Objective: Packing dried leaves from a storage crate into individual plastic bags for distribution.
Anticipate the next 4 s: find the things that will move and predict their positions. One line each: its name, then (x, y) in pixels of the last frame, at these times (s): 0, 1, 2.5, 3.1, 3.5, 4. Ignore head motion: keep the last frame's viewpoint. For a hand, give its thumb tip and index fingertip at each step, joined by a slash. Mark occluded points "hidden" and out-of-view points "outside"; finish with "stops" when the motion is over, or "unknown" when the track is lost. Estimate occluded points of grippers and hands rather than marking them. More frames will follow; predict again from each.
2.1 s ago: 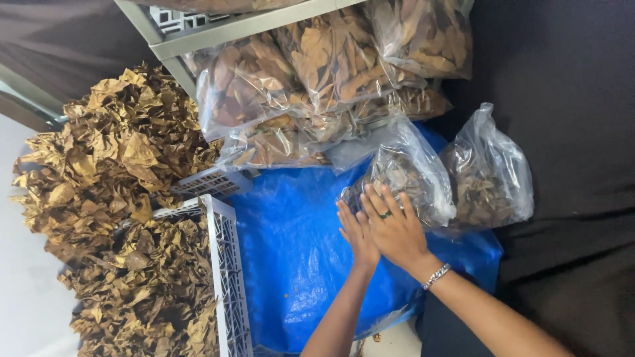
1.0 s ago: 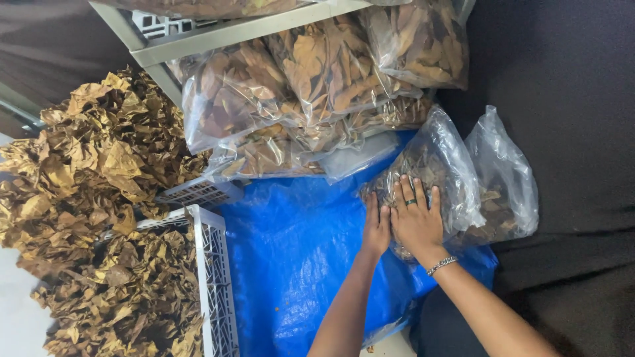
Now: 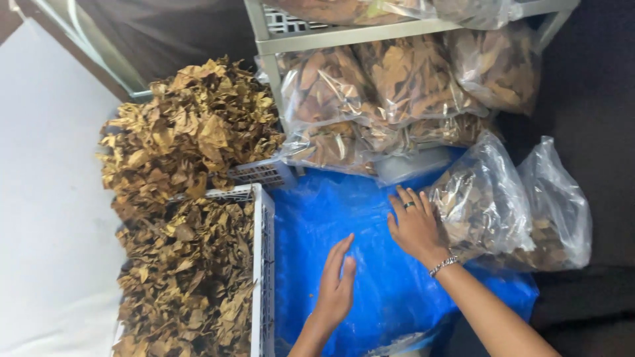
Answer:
empty clear plastic bag: hidden hidden hidden (412, 164) (409, 168) (399, 174)
left hand: (354, 257)/(355, 238) (267, 324)/(265, 301) (281, 318)/(274, 297) stops
right hand: (390, 215)/(393, 195) (391, 186)/(390, 181) (386, 181)/(391, 162) (390, 179)/(389, 175) (388, 192)/(389, 186) (386, 194)/(391, 186)

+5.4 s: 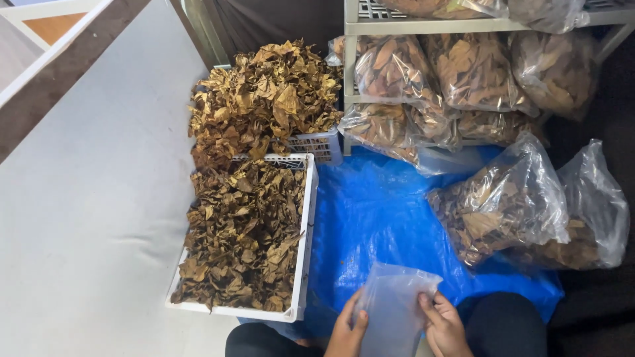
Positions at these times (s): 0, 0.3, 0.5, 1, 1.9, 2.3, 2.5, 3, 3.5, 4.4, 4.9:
empty clear plastic bag: (395, 307) (377, 316) (372, 322) (372, 327) (382, 328) (398, 314) (397, 303) (401, 310) (393, 310) (384, 305) (377, 298)
left hand: (366, 312)/(365, 291) (367, 323)/(368, 318) (362, 324)/(373, 326) (345, 318)/(349, 322) (318, 306)/(337, 309) (321, 314)/(329, 324) (345, 324)/(321, 296) (338, 301)/(340, 296) (349, 320)/(343, 310) (382, 329)/(377, 333) (327, 289)/(324, 298)
right hand: (424, 300)/(416, 288) (407, 317)/(433, 295) (372, 342)/(378, 312) (405, 305)/(395, 301) (417, 335)/(408, 319) (461, 301)/(454, 292) (458, 297)/(451, 305) (437, 297)/(431, 302) (444, 290)/(437, 289) (390, 325)/(383, 323) (436, 294)/(430, 291)

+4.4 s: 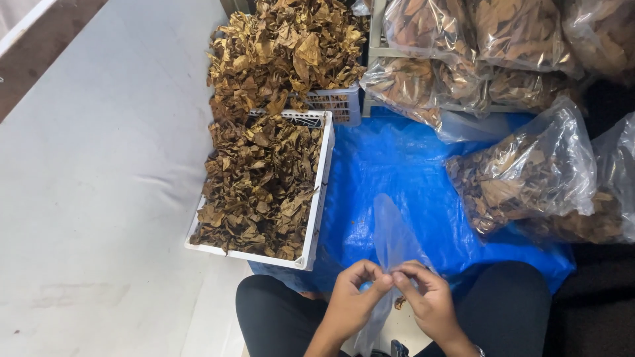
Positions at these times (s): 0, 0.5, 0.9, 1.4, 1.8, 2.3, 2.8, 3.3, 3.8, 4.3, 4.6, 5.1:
empty clear plastic bag: (393, 260) (387, 253) (412, 214) (451, 210) (423, 229) (397, 237) (404, 234) (411, 222) (410, 226) (420, 227) (408, 225) (404, 224)
left hand: (390, 280)/(384, 284) (338, 238)/(335, 247) (346, 210)/(339, 216) (394, 198)/(345, 142) (382, 187)/(385, 182) (361, 177)/(362, 172) (376, 188)/(375, 186) (386, 215)/(373, 205) (365, 208)/(364, 199) (357, 196)/(361, 203) (346, 186)/(348, 199) (367, 215)/(354, 200)
right hand: (397, 280)/(391, 277) (447, 255)/(441, 252) (498, 205)/(498, 198) (459, 161)/(447, 162) (438, 150)/(427, 151) (426, 243)/(433, 219) (415, 233)/(438, 217) (464, 217)/(470, 200) (456, 207)/(451, 210) (475, 202)/(473, 195) (454, 216)/(455, 202) (465, 219)/(467, 207)

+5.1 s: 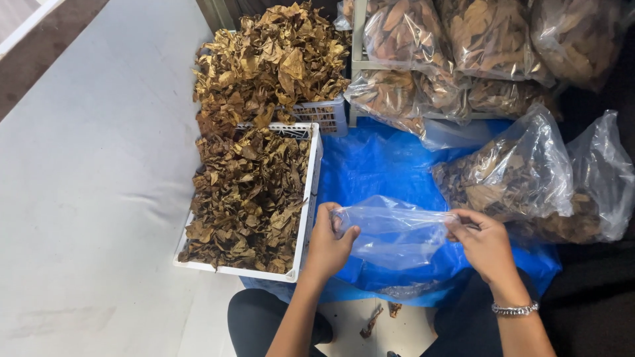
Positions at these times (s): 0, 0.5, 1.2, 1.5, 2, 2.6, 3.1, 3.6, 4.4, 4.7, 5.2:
empty clear plastic bag: (392, 233) (403, 235) (399, 241) (399, 239) (395, 246) (395, 233) (399, 236) (394, 234) (390, 219) (388, 209) (392, 206)
left hand: (355, 225)/(342, 211) (358, 233)/(347, 224) (346, 215)/(353, 217) (344, 209)/(351, 218) (373, 253)/(358, 228) (357, 233)/(357, 218) (364, 221)/(367, 215) (349, 208)/(360, 205) (376, 233)/(351, 200) (354, 208)/(346, 183) (355, 212)/(356, 209)
right hand: (450, 226)/(452, 213) (458, 221)/(449, 215) (444, 216)/(448, 216) (454, 219)/(458, 208) (422, 248)/(434, 228) (434, 217)/(440, 217) (441, 221)/(447, 208) (442, 226)/(446, 205) (442, 215)/(425, 214) (426, 227)/(434, 192) (433, 210)/(433, 192)

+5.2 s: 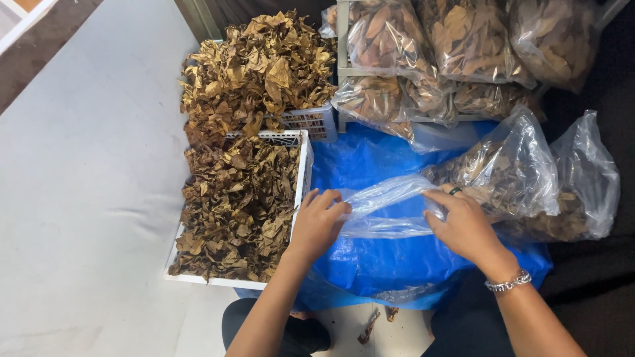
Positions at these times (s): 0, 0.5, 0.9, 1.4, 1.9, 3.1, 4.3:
empty clear plastic bag: (384, 208) (378, 207) (385, 222) (385, 230) (383, 224) (384, 209) (383, 193)
left hand: (348, 216)/(348, 212) (338, 205)/(336, 196) (340, 204)/(349, 200) (334, 199)/(342, 203) (367, 221)/(359, 212) (347, 214)/(363, 194) (356, 197)/(357, 169)
right hand: (424, 212)/(423, 193) (432, 210)/(432, 201) (443, 212)/(456, 202) (447, 213)/(452, 214) (425, 214)/(414, 206) (417, 231)/(412, 189) (380, 210)/(361, 188)

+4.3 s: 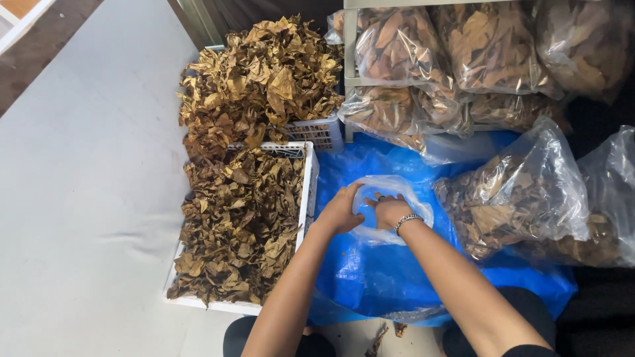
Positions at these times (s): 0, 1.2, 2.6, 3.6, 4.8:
empty clear plastic bag: (390, 208) (391, 216) (390, 239) (380, 235) (380, 211)
left hand: (361, 215)/(363, 184) (366, 212)/(362, 190) (359, 275)/(340, 253) (335, 322)/(324, 307) (248, 323)/(234, 314)
right hand: (387, 225)/(367, 200) (380, 231)/(371, 221) (374, 260)/(381, 263) (380, 257)/(398, 272) (340, 325)/(366, 278)

